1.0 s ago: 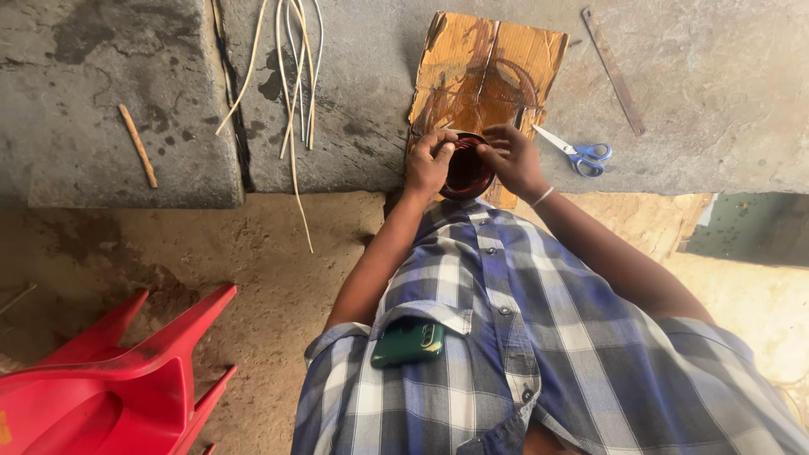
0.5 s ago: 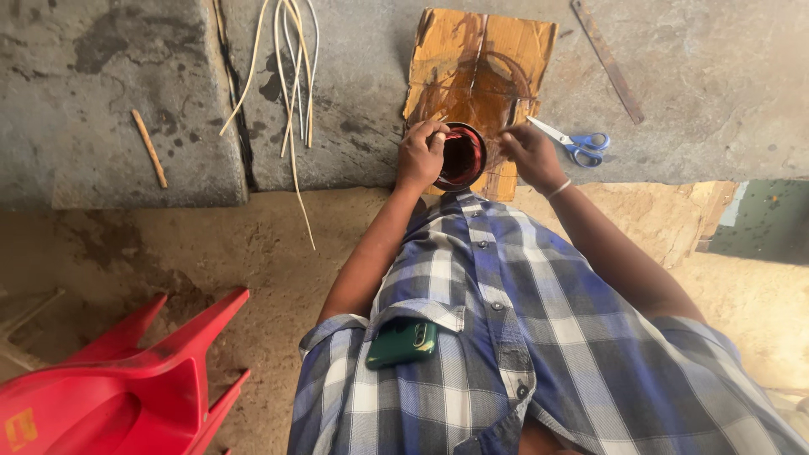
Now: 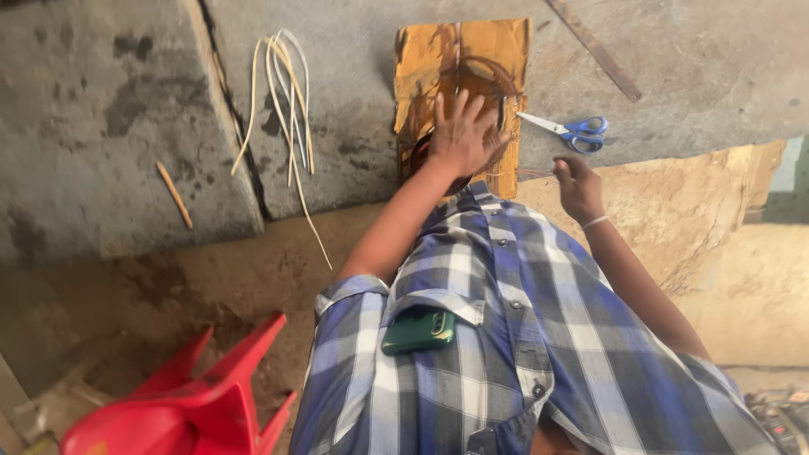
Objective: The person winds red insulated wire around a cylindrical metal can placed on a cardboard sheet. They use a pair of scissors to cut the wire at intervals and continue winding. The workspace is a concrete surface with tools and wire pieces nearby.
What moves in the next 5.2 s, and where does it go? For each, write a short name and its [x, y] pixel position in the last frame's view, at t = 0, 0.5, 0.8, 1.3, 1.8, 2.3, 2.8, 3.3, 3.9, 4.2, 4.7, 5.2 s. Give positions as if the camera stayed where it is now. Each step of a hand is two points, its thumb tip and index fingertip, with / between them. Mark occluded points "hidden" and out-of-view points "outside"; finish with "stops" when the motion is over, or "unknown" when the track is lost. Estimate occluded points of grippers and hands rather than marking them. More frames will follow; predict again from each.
thin copper wire leads: [528, 172] hidden hidden hidden hidden hidden hidden hidden [511, 133] [519, 143] [527, 162] [517, 146]
left hand: [513, 127]/[496, 106] [483, 132]/[467, 129] [487, 121]/[464, 83] [523, 41]/[500, 2] [560, 37]/[540, 2] [508, 20]/outside [437, 203]/[404, 201] [436, 200]/[438, 203] [497, 147]/[496, 144] [512, 162]/[513, 153] [517, 163]/[516, 163] [514, 168]/[514, 160]
right hand: [555, 156]/[553, 151] [581, 212]/[574, 222] [598, 180]/[593, 190] [476, 47]/[460, 26] [487, 70]/[476, 56] [429, 55]/[417, 29] [415, 47]/[430, 45] [485, 95]/[484, 92] [543, 144]/[540, 126] [523, 161]/[523, 154] [535, 172]/[532, 174] [679, 173]/[679, 169]

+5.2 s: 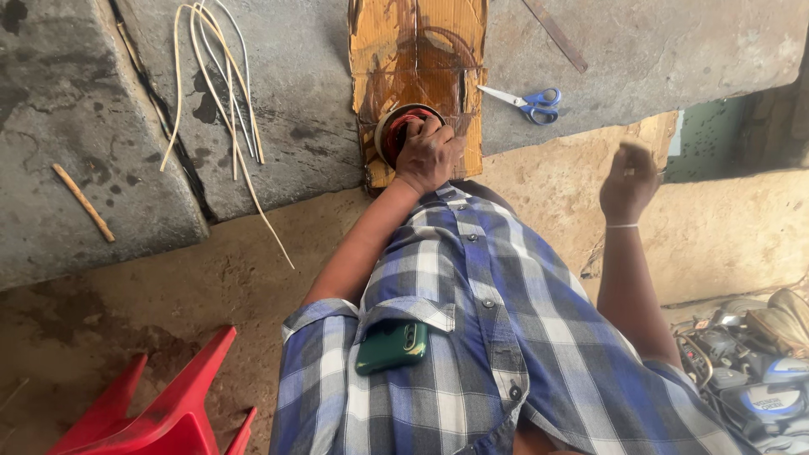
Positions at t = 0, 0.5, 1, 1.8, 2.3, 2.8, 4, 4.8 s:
blue-handled scissors: [526, 104] [526, 104] [526, 104] [526, 104] [526, 104] [523, 83] [580, 88] [527, 54]
white insulation sleeve: [245, 70] [245, 70] [245, 70] [245, 70] [245, 70] [245, 70] [234, 48] [350, 103]
thin copper wire leads: [468, 124] [471, 144] [487, 142] [475, 117] hidden hidden hidden hidden
left hand: [467, 147]/[467, 139] [460, 154]/[467, 131] [467, 135]/[477, 132] [464, 135]/[467, 133] [464, 122]/[470, 108] [381, 236]/[365, 228] [285, 94]/[277, 93] [396, 68]/[390, 72]
right hand: [611, 142]/[610, 137] [483, 155]/[481, 144] [501, 140]/[501, 137] [560, 116]/[565, 116] [578, 116]/[578, 121] [522, 64]/[528, 34] [572, 92]/[581, 70] [376, 13]/[384, 11]

